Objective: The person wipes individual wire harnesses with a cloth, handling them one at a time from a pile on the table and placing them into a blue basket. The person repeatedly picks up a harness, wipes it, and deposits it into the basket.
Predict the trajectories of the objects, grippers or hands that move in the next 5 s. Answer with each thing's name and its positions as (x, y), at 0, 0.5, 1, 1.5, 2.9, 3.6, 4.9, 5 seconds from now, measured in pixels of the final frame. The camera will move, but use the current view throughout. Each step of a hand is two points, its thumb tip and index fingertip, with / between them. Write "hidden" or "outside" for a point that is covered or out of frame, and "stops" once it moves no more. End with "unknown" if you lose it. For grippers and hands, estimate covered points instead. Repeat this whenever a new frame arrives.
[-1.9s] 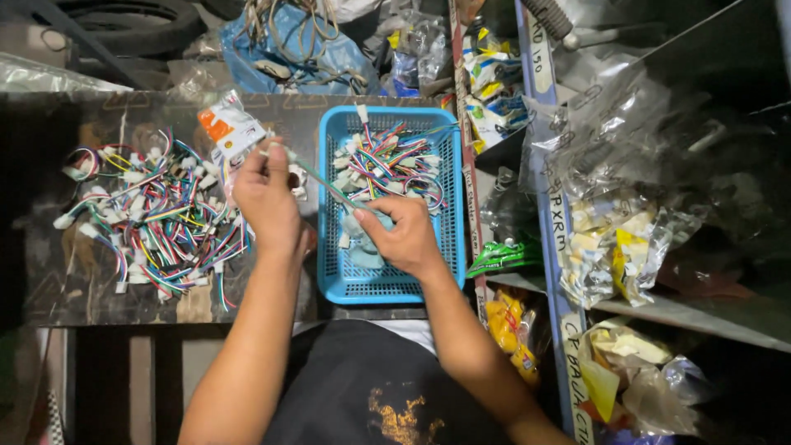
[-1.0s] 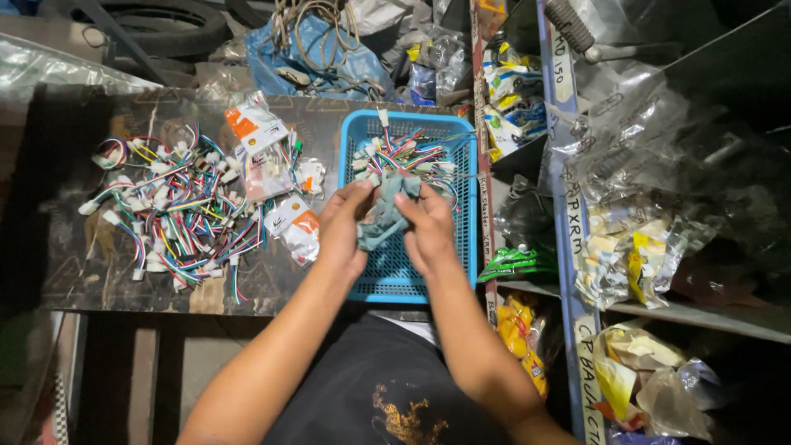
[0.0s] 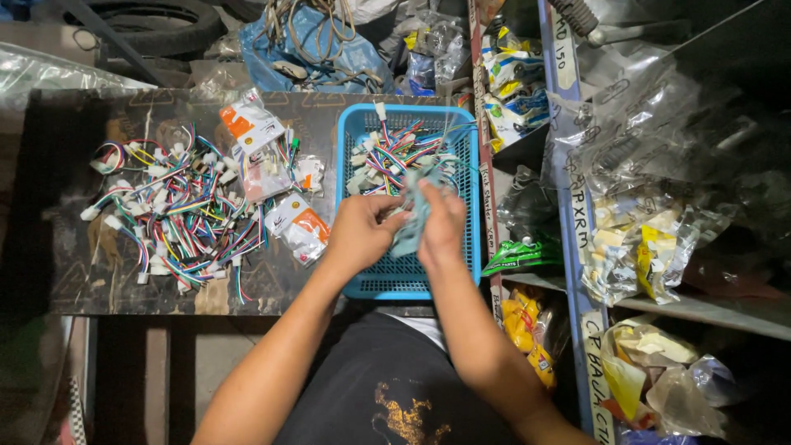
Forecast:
gray-green cloth: (414, 210) (421, 199) (398, 217) (390, 213) (401, 198) (412, 203) (422, 208) (454, 193)
green wire harness with white connector: (418, 192) (418, 192) (389, 191) (392, 169) (406, 176) (404, 172) (422, 192) (435, 194)
left hand: (404, 220)/(403, 207) (386, 223)/(389, 220) (379, 205)/(377, 199) (377, 202)/(376, 195) (389, 202)/(391, 202) (378, 194)/(380, 191) (391, 223)/(394, 222) (398, 225)/(401, 224)
right hand: (420, 180)/(424, 182) (448, 167)/(437, 162) (390, 187)/(393, 190) (396, 186)/(405, 176) (399, 188)/(405, 187) (434, 174)/(423, 173) (440, 177)/(440, 175) (473, 167)/(467, 156)

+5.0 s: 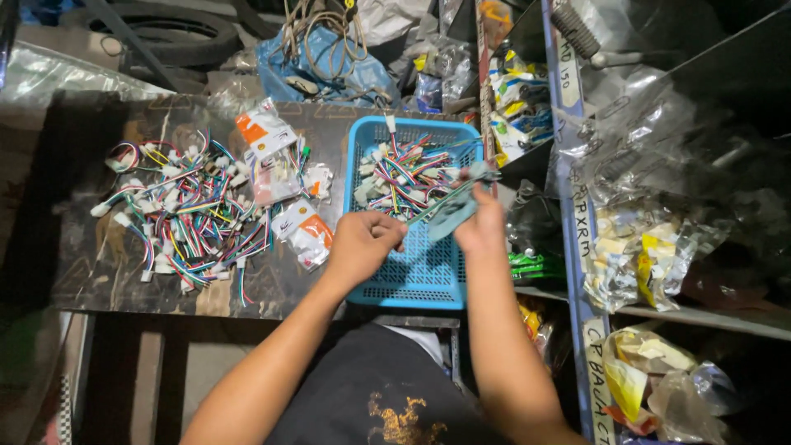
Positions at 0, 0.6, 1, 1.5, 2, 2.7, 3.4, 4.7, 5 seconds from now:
gray-green cloth: (456, 205) (393, 223) (462, 196) (392, 226) (395, 216) (445, 200) (409, 210) (397, 232) (444, 199)
green wire harness with white connector: (438, 204) (397, 198) (431, 195) (353, 175) (388, 197) (396, 183) (369, 187) (373, 193) (395, 177)
left hand: (402, 232)/(404, 232) (389, 210)/(390, 208) (386, 218)/(386, 215) (372, 201)/(370, 195) (383, 196)/(385, 207) (366, 199)/(373, 211) (395, 202)/(395, 197) (348, 183)/(365, 189) (341, 174)/(367, 168)
right hand: (475, 180)/(470, 170) (400, 194)/(399, 201) (486, 171)/(481, 165) (381, 202)/(378, 208) (391, 197)/(394, 233) (453, 170)/(450, 185) (392, 215)/(396, 205) (403, 243)/(401, 218) (446, 199)/(443, 191)

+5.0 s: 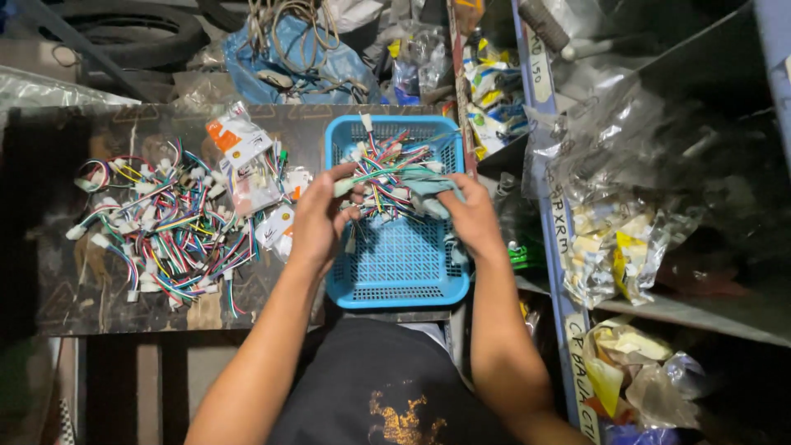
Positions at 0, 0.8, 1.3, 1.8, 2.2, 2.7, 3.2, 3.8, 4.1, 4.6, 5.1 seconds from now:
gray-green cloth: (433, 192) (410, 258) (361, 252) (260, 261) (189, 256) (192, 249) (245, 243) (362, 174) (357, 199) (401, 202) (376, 228)
green wire harness with white connector: (381, 174) (377, 208) hidden hidden hidden hidden hidden hidden hidden hidden hidden
yellow and black wire harness: hidden hidden hidden hidden (198, 238) (168, 221) (223, 163) (335, 158) (380, 154) (391, 196) (385, 173)
left hand: (324, 176)/(352, 167) (329, 216)/(333, 208) (275, 232)/(285, 225) (218, 254)/(216, 243) (206, 267)/(208, 254) (166, 241)/(177, 235) (206, 210)/(216, 198) (325, 202)/(342, 223) (352, 211)/(357, 218) (375, 223)/(364, 241) (362, 214)/(360, 236)
right hand: (435, 192)/(432, 184) (398, 248)/(410, 250) (362, 244)/(363, 232) (254, 246)/(245, 235) (189, 262)/(171, 232) (189, 240)/(175, 217) (243, 216)/(235, 190) (395, 164)/(350, 150) (365, 193)/(355, 185) (417, 170)/(419, 181) (387, 201)/(383, 204)

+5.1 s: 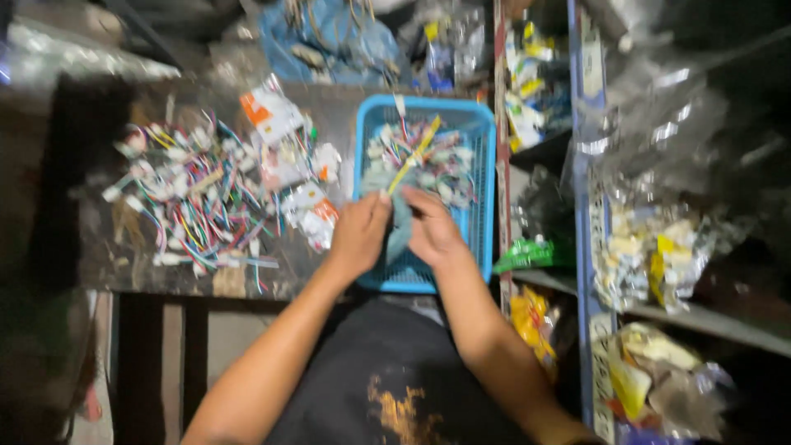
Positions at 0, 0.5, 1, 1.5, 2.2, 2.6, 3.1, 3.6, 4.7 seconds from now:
gray-green cloth: (397, 216) (399, 194) (437, 188) (413, 211) (412, 218) (434, 202) (430, 195) (409, 192) (403, 220)
yellow and black wire harness: (410, 161) (416, 174) (415, 159) (413, 145) (406, 157) (431, 167) (431, 154) (434, 160) (393, 164)
left hand: (385, 201)/(381, 223) (394, 213)/(388, 234) (388, 201)/(379, 227) (395, 196)/(384, 216) (397, 203)/(386, 208) (410, 215)/(396, 223) (400, 195)/(392, 224) (401, 192)/(390, 221) (382, 202)/(368, 211)
right hand: (410, 189)/(405, 192) (405, 194)/(406, 199) (461, 164)/(462, 161) (401, 187)/(406, 191) (404, 184)/(406, 189) (442, 165)/(443, 173) (446, 162)/(443, 170) (424, 172)/(411, 172) (388, 184)/(392, 194)

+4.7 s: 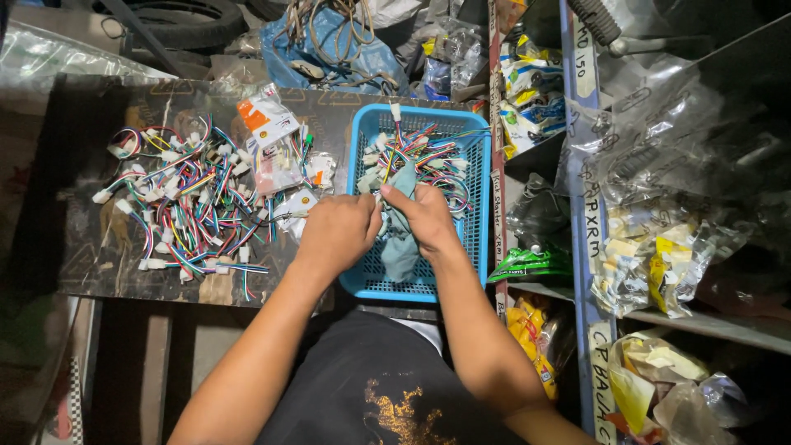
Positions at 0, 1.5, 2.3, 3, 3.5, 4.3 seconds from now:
gray-green cloth: (398, 225) (412, 211) (472, 195) (443, 214) (412, 226) (256, 238)
yellow and black wire harness: (389, 171) (417, 161) (441, 179) (437, 184) (402, 188) hidden
left hand: (377, 207)/(363, 216) (401, 213)/(387, 237) (412, 223)/(398, 252) (392, 227)/(371, 238) (376, 230)/(377, 250) (219, 225)/(226, 213)
right hand: (384, 188)/(388, 199) (413, 194)/(405, 189) (524, 156)/(503, 172) (481, 167)/(461, 177) (428, 184)/(424, 186) (254, 237)/(260, 229)

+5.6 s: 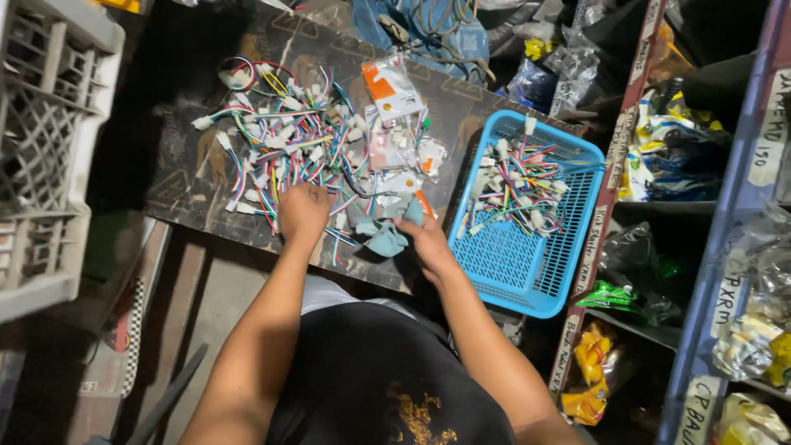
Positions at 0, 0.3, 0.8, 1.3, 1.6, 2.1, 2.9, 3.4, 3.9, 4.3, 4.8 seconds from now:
gray-green cloth: (387, 229) (419, 216) (491, 241) (520, 258) (534, 245) (532, 244) (588, 230) (562, 248) (560, 251) (584, 228) (568, 222)
red, white and blue wire harness: (331, 230) (406, 218) (486, 237) (510, 224) (513, 219) (539, 208) (540, 201) (560, 212) (548, 211) (536, 207) (566, 216)
left hand: (322, 191)/(321, 197) (399, 217)/(397, 222) (464, 234)/(456, 231) (500, 206)/(497, 208) (507, 199)/(500, 193) (537, 208)/(534, 202) (546, 188)/(532, 180) (557, 209)/(553, 207) (548, 195)/(546, 188) (528, 201)/(529, 202) (550, 236)/(551, 239)
right hand: (396, 220)/(395, 217) (425, 203)/(420, 207) (489, 228)/(487, 230) (519, 246)/(529, 266) (542, 232)/(534, 245) (537, 222)/(536, 219) (616, 213)/(610, 228) (562, 227)/(562, 251) (556, 232)/(569, 259) (618, 212)/(606, 228) (580, 220)/(579, 209)

